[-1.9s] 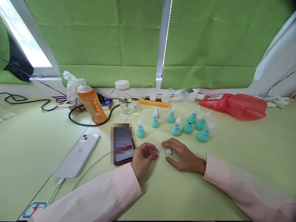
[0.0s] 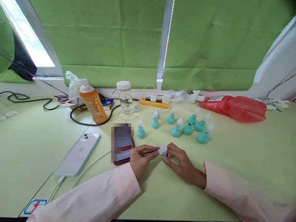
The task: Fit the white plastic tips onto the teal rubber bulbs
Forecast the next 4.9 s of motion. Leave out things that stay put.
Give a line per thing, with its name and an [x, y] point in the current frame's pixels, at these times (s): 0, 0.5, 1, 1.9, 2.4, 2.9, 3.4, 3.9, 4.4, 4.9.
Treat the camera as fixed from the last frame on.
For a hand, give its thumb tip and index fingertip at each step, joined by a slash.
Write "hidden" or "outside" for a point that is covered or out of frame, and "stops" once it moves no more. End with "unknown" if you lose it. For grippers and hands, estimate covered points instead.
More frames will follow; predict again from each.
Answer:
teal rubber bulb: [188, 129] [188, 129] [188, 129] [188, 129] [188, 129] [188, 129] [188, 129] [188, 129] [189, 133] [163, 161]
white plastic tip: [163, 150] [165, 150] [166, 150] [170, 156] [172, 165] [170, 163] [169, 153] [169, 146] stops
clear plastic connector: [162, 154] [164, 155] [164, 155] [165, 158] [166, 162] [164, 160] [161, 155] [157, 155] [154, 149] [154, 149]
left hand: [161, 153]/[158, 150] [161, 154]/[157, 151] [162, 155]/[159, 152] [164, 167]/[168, 154] [164, 162]/[165, 160] [168, 161]/[168, 160] [162, 151]/[160, 156] [164, 155]/[159, 153] [160, 151]/[158, 146] [159, 151]/[158, 146]
right hand: [164, 157]/[164, 160] [163, 158]/[165, 160] [164, 159]/[165, 161] [163, 159]/[166, 163] [162, 163]/[165, 164] [162, 160]/[155, 151] [170, 158]/[166, 153] [184, 135]/[181, 129] [192, 131]/[190, 130] [164, 164]/[161, 158]

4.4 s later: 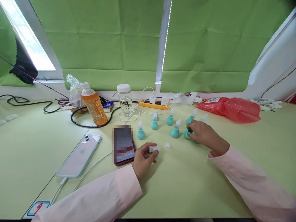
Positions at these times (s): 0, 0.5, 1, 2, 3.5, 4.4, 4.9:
teal rubber bulb: [188, 134] [163, 161] [175, 156] [173, 161] [156, 168] [158, 167] [165, 132]
white plastic tip: [169, 146] [169, 146] [169, 146] [169, 146] [170, 162] [169, 154] [167, 123]
clear plastic connector: [154, 149] [155, 150] [158, 152] [162, 160] [163, 165] [165, 160] [166, 127]
left hand: [160, 152]/[158, 147] [159, 151]/[158, 147] [161, 153]/[161, 152] [167, 165]/[167, 160] [169, 169]/[168, 163] [168, 166]/[168, 150] [156, 114]/[160, 110]
right hand: [191, 132]/[189, 131] [164, 164]/[161, 158] [170, 157]/[170, 153] [170, 170]/[170, 168] [174, 167]/[170, 166] [168, 153]/[168, 155] [167, 121]/[169, 126]

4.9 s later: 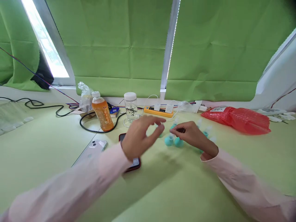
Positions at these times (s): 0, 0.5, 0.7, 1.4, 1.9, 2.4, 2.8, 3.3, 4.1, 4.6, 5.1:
teal rubber bulb: [160, 125] [160, 125] [157, 122] [164, 154] [165, 155] [167, 165] [169, 173] [166, 170] [166, 171] [171, 173] [178, 174]
white plastic tip: hidden hidden hidden [163, 145] [167, 148] [182, 165] [179, 168] [178, 163] [187, 151] [180, 158] [180, 158]
clear plastic connector: hidden hidden hidden [163, 149] [166, 150] [176, 165] [173, 168] [171, 165] [171, 165] [169, 160] [171, 160]
left hand: [162, 126]/[166, 121] [164, 120]/[162, 117] [162, 122]/[162, 113] [166, 153]/[166, 142] [169, 153]/[170, 144] [178, 173]/[177, 161] [177, 174]/[174, 167] [175, 169]/[173, 168] [174, 171]/[175, 166] [169, 161]/[167, 163] [168, 161]/[170, 166]
right hand: [171, 131]/[173, 136] [172, 135]/[170, 128] [173, 136]/[171, 130] [180, 150]/[178, 148] [173, 161]/[171, 152] [180, 168]/[182, 168] [179, 159]/[186, 170] [174, 153]/[184, 163] [179, 149]/[189, 157] [178, 167]/[181, 158] [174, 169]/[171, 163]

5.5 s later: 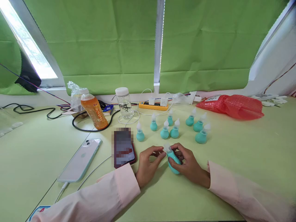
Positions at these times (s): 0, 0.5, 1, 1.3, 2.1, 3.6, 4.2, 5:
teal rubber bulb: [174, 163] [173, 163] [180, 154] [178, 158] [176, 166] [187, 143] stops
teal rubber bulb: [174, 133] [174, 133] [174, 133] [174, 133] [174, 133] [174, 133] [190, 129] [183, 153]
white plastic tip: [177, 123] [177, 123] [177, 123] [177, 123] [177, 123] hidden [203, 126] [176, 146]
clear plastic connector: [167, 149] [167, 150] [171, 139] [170, 145] [163, 160] hidden hidden hidden
clear plastic connector: [176, 127] [176, 127] [176, 127] [176, 127] [176, 127] hidden [196, 127] [178, 149]
left hand: [164, 153]/[164, 151] [165, 153]/[165, 154] [159, 148]/[159, 151] [162, 157]/[163, 159] [170, 153]/[161, 166] [154, 148]/[157, 143] [159, 147]/[162, 139] [165, 148]/[156, 151]
right hand: [169, 159]/[169, 154] [169, 161]/[171, 156] [175, 146]/[172, 144] [174, 153]/[172, 149] [168, 169]/[166, 168] [177, 133]/[175, 122] [188, 134]/[183, 129] [180, 159]/[167, 154]

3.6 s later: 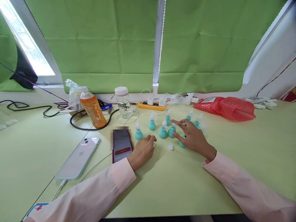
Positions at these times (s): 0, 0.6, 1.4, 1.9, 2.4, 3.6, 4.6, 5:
teal rubber bulb: [172, 133] [187, 128] [180, 151] [176, 154] [178, 156] [185, 145] [175, 163] [186, 140]
white plastic tip: hidden [200, 125] [173, 144] [161, 146] [162, 150] hidden hidden hidden
clear plastic connector: hidden [193, 126] [175, 147] [165, 149] [167, 151] [170, 139] [163, 161] [161, 157]
left hand: [152, 147]/[155, 142] [157, 145]/[160, 138] [163, 147]/[154, 149] [159, 147]/[162, 143] [163, 150]/[164, 153] [159, 151]/[157, 152] [167, 151]/[160, 164] [168, 156]/[161, 158]
right hand: [175, 132]/[173, 122] [185, 134]/[181, 128] [177, 156]/[165, 152] [170, 154]/[166, 149] [173, 156]/[166, 153] [176, 147]/[176, 141] [169, 169]/[169, 164] [182, 143]/[180, 136]

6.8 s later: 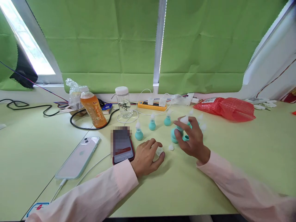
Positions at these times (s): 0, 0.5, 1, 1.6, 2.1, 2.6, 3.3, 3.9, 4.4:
teal rubber bulb: [182, 128] [174, 165] [177, 156] [173, 160] [176, 166] [177, 167] [177, 163] [177, 167] [177, 163]
white plastic tip: [185, 120] [163, 163] [155, 139] [157, 144] stops
clear plastic connector: [167, 150] [169, 164] [175, 150] [172, 151] [169, 156] [169, 154] [170, 155] stops
left hand: [163, 153]/[162, 149] [169, 163]/[163, 171] [157, 137]/[154, 139] [154, 143]/[158, 139] [167, 157]/[171, 151] [165, 155]/[167, 156] [166, 155]/[166, 153] [164, 154]/[166, 153] [166, 163]/[164, 162]
right hand: [176, 133]/[170, 126] [173, 171]/[171, 178] [176, 156]/[165, 147] [167, 156]/[167, 152] [165, 161]/[168, 164] [169, 161]/[172, 166] [170, 162]/[173, 166] stops

